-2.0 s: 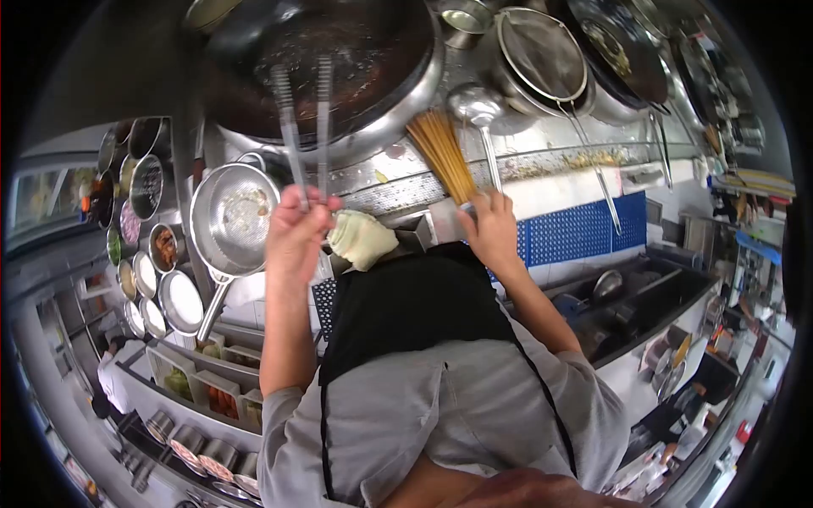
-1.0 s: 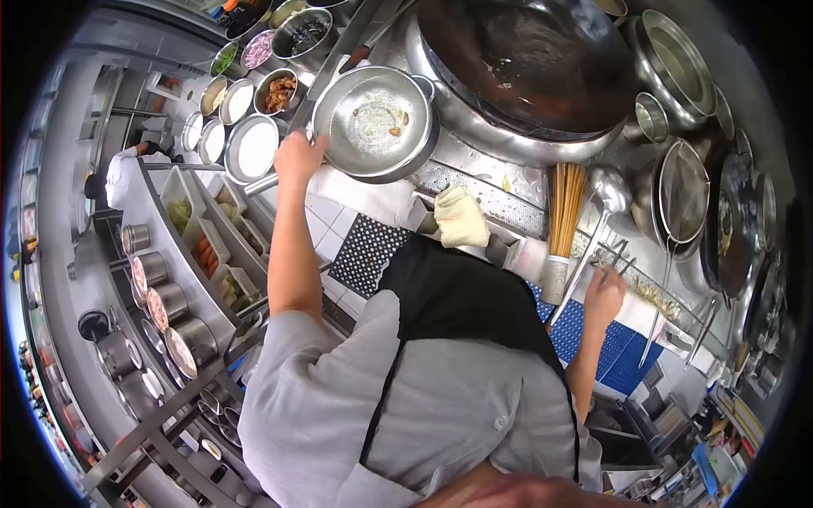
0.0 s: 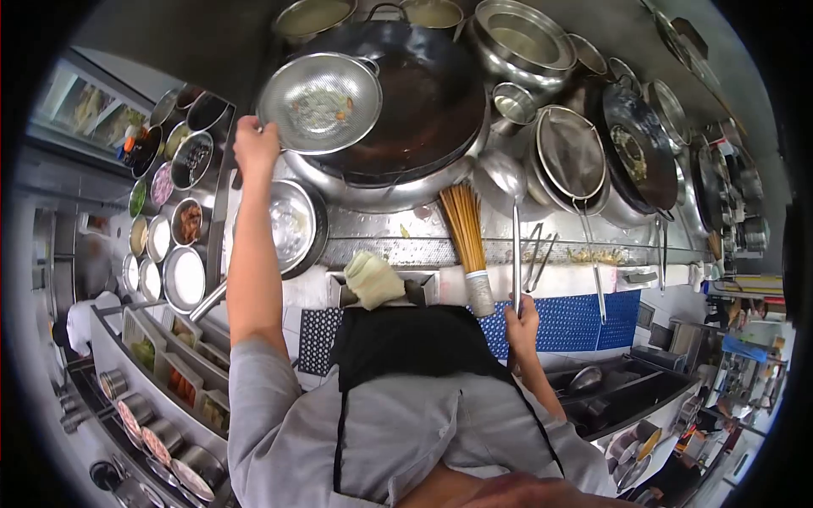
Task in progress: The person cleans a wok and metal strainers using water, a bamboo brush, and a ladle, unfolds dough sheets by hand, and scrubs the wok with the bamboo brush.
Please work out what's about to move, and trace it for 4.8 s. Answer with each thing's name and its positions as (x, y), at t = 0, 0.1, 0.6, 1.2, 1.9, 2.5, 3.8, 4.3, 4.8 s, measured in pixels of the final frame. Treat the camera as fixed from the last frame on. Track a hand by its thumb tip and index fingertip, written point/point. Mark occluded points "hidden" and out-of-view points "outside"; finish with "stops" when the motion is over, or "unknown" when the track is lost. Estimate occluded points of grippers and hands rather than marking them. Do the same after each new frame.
long steel ladle with wooden grip: (517, 235) (535, 193) (545, 4) (563, 49) (551, 63) (497, 118) (471, 149) (521, 228) (506, 242)
two-handled steel mesh colander: (320, 103) (346, 98) (381, 100) (401, 93) (380, 104) (384, 107) (393, 106) (353, 80) (366, 95)
left hand: (271, 126)/(256, 123) (300, 115)/(287, 113) (340, 111)/(322, 103) (386, 182)/(376, 152) (352, 126)/(333, 108) (348, 116)/(348, 120) (367, 125)/(368, 127) (323, 79)/(318, 65) (327, 102)/(322, 101)
right hand: (509, 306)/(515, 293) (518, 257)/(520, 245) (532, 6)/(531, 11) (555, 59)/(556, 62) (566, 63)/(559, 67) (501, 155)/(508, 123) (495, 177)/(485, 163) (511, 291)/(528, 261) (500, 289)/(514, 268)

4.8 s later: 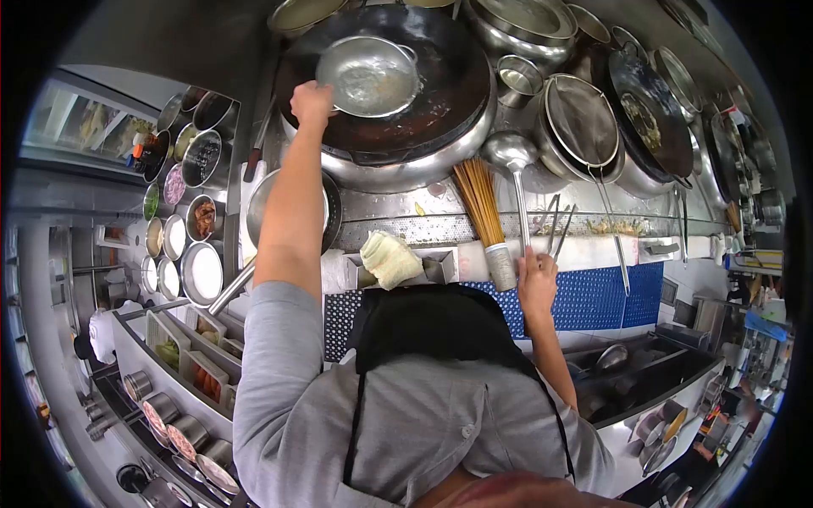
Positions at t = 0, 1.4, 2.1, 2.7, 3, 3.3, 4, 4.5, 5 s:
bamboo wok brush: (486, 222) (412, 68) (401, 67) (470, 91) (434, 68) (384, 107) (394, 47) (402, 43) (425, 59)
two-handled steel mesh colander: (367, 76) (360, 76) (374, 76) (326, 53) (365, 70) (366, 77) (370, 76) stops
left hand: (329, 87)/(325, 87) (328, 91)/(327, 84) (334, 90)/(329, 83) (301, 54)/(300, 31) (332, 88)/(321, 78) (327, 95)/(326, 83) (327, 86)/(328, 74) (327, 88)/(332, 73) (335, 85)/(339, 72)
right hand: (520, 262)/(533, 240) (431, 77)/(423, 66) (434, 84)/(426, 73) (498, 127)/(495, 93) (470, 99)/(462, 69) (424, 111)/(408, 92) (428, 57)/(425, 52) (430, 55)/(431, 48) (446, 71)/(445, 61)

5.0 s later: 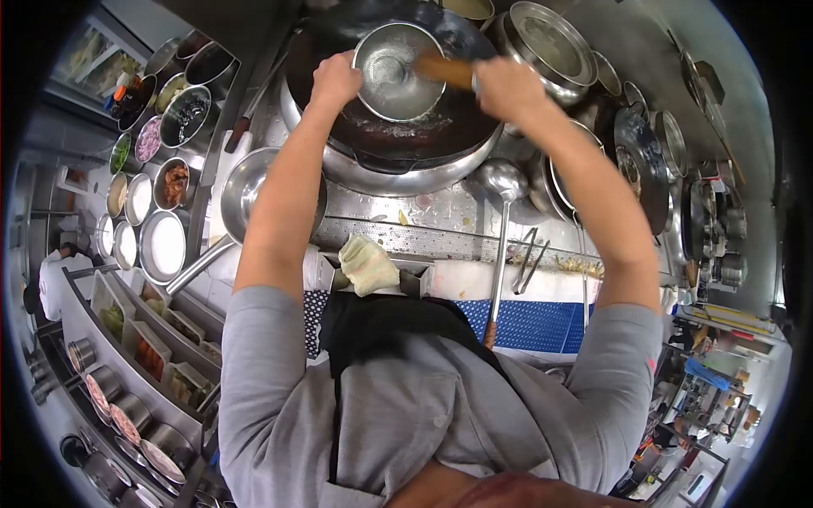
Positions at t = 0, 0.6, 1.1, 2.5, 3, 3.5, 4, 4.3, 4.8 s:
bamboo wok brush: (457, 74) (423, 110) (478, 161) (470, 248) stops
long steel ladle with wooden grip: (500, 249) (500, 249) (500, 249) (557, 196) (567, 74) (571, 109) (551, 140) (544, 149) (526, 193)
two-handled steel mesh colander: (399, 71) (409, 70) (425, 41) (382, 35) (390, 56) (419, 52) (393, 9) (437, 9) (368, 1)
left hand: (355, 72)/(362, 59) (366, 73)/(372, 59) (364, 53)/(402, 24) (353, 76)/(349, 71) (373, 89)/(367, 82) (416, 67)/(402, 66) (351, 29)/outside (362, 6)/outside (319, 38)/(304, 12)
right hand: (481, 95)/(481, 85) (462, 122)/(465, 112) (503, 218)/(518, 196) (539, 245)/(543, 234) (570, 73)/(570, 79) (596, 120)/(578, 111) (561, 216)/(571, 177) (560, 211)/(568, 170) (519, 268)/(535, 238)

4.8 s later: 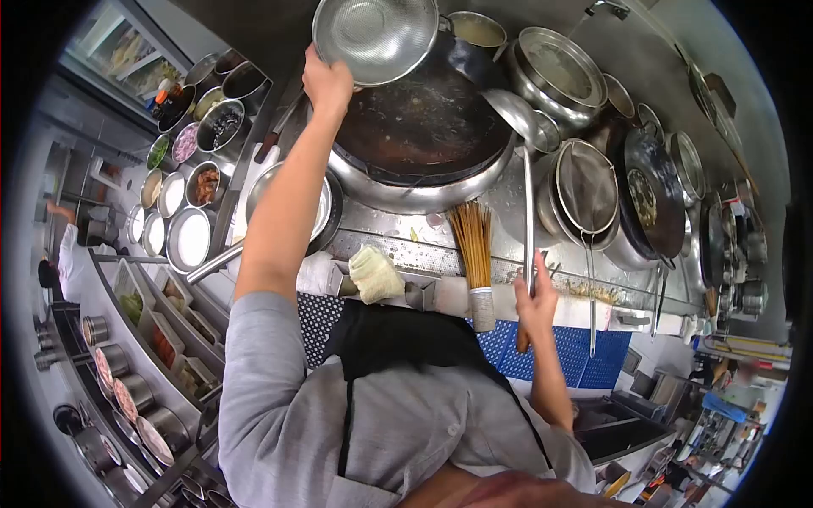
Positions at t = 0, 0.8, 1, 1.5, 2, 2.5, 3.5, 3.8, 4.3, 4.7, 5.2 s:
bamboo wok brush: (476, 264) (476, 264) (476, 264) (476, 264) (472, 260) (487, 150) (469, 264) (431, 289) stops
long steel ladle with wooden grip: (528, 210) (531, 216) (521, 186) (519, 270) (512, 268) stops
two-handled steel mesh colander: (376, 30) (378, 30) (430, 52) (373, 49) (405, 52) (441, 63) (376, 75) (461, 139) (489, 210) (487, 229) (286, 228)
steel mixing bowl: (309, 207) (309, 207) (309, 207) (309, 207) (309, 207) (309, 207) (309, 207) (309, 207) (309, 207) (269, 205) (161, 154)
left hand: (335, 63)/(322, 40) (341, 62)/(335, 26) (367, 60)/(386, 25) (343, 76)/(336, 60) (349, 75)/(336, 42) (389, 93)/(392, 45) (351, 117)/(350, 105) (419, 175)/(420, 156) (268, 212)/(252, 205) (247, 226)/(247, 234) (167, 178)/(170, 177)
right hand: (520, 283)/(537, 254) (529, 289)/(545, 258) (531, 265)/(544, 231) (500, 335)/(519, 318) (477, 308)/(492, 277) (484, 193)/(490, 158) (478, 302)/(491, 274) (503, 236)/(501, 221) (511, 253)/(512, 243) (515, 266)/(518, 254) (334, 225)/(333, 225)

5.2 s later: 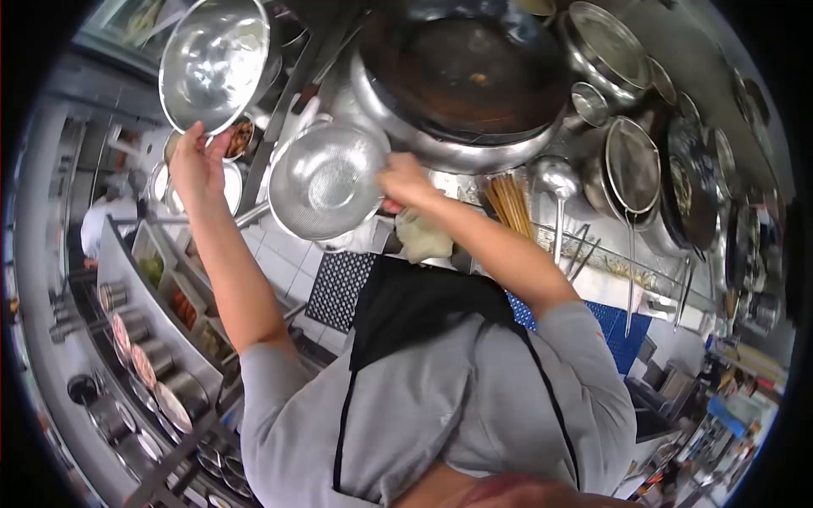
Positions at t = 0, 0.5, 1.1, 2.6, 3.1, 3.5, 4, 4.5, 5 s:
bamboo wok brush: (512, 210) (511, 202) (587, 168) (488, 72) (502, 56) (479, 89) (481, 92) (530, 76) (538, 228)
two-handled steel mesh colander: (328, 180) (365, 162) stops
steel mixing bowl: (215, 63) (401, 3) (470, 40) (520, 50) (510, 57) (522, 55) (541, 63) (546, 51) outside
left hand: (198, 125)/(201, 125) (351, 31)/(346, 36) (411, 47)/(406, 54) (433, 47)/(425, 45) (442, 44)/(438, 40) (440, 44)/(438, 40) (438, 48)/(435, 44) (449, 21)/(449, 15) outside
right hand: (386, 178)/(383, 178) (501, 223)/(506, 210) (584, 236)/(600, 191) (513, 100)/(509, 79) (525, 91)/(521, 69) (495, 98)/(487, 96) (505, 116)/(507, 102) (550, 124)/(555, 101) (545, 276)/(561, 248)

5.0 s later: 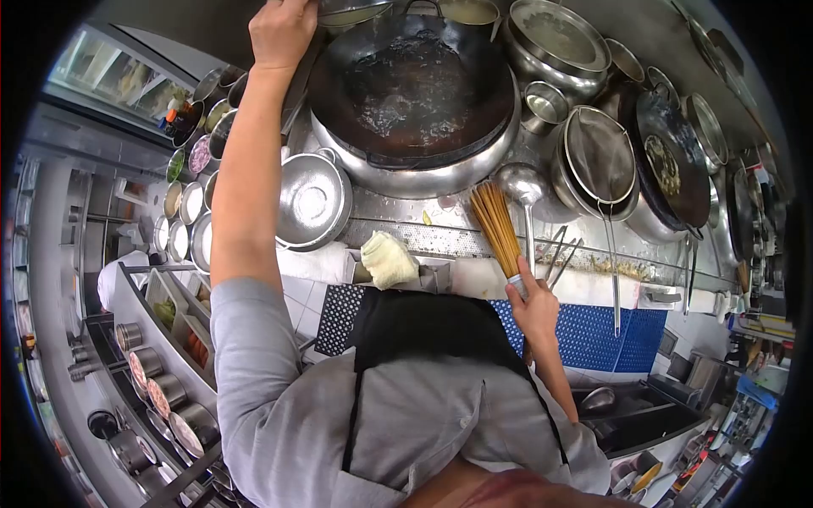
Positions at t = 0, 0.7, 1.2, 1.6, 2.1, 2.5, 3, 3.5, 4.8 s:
two-handled steel mesh colander: (309, 201) (309, 201) (301, 205) (299, 200) (227, 175) (218, 173) (243, 174) (356, 182) (569, 386)
steel mixing bowl: (352, 10) (453, 91) (461, 134) (446, 152) (496, 167) (475, 183) (371, 212) (458, 221) hidden
left hand: outside (375, 82)/(377, 83) (259, 207)/(249, 206) (262, 211)/(256, 211) (194, 193)/(188, 195) (182, 186)/(174, 189) (202, 185)/(192, 188) (287, 195)/(275, 184) (570, 369)/(575, 365)
right hand: (512, 286)/(524, 255) (497, 129)/(520, 74) (513, 145)/(521, 102) (488, 171)/(501, 135) (506, 217)/(546, 197) (492, 233)/(531, 212) (425, 229)/(434, 197) (432, 260)/(462, 233) (563, 439)/(569, 430)

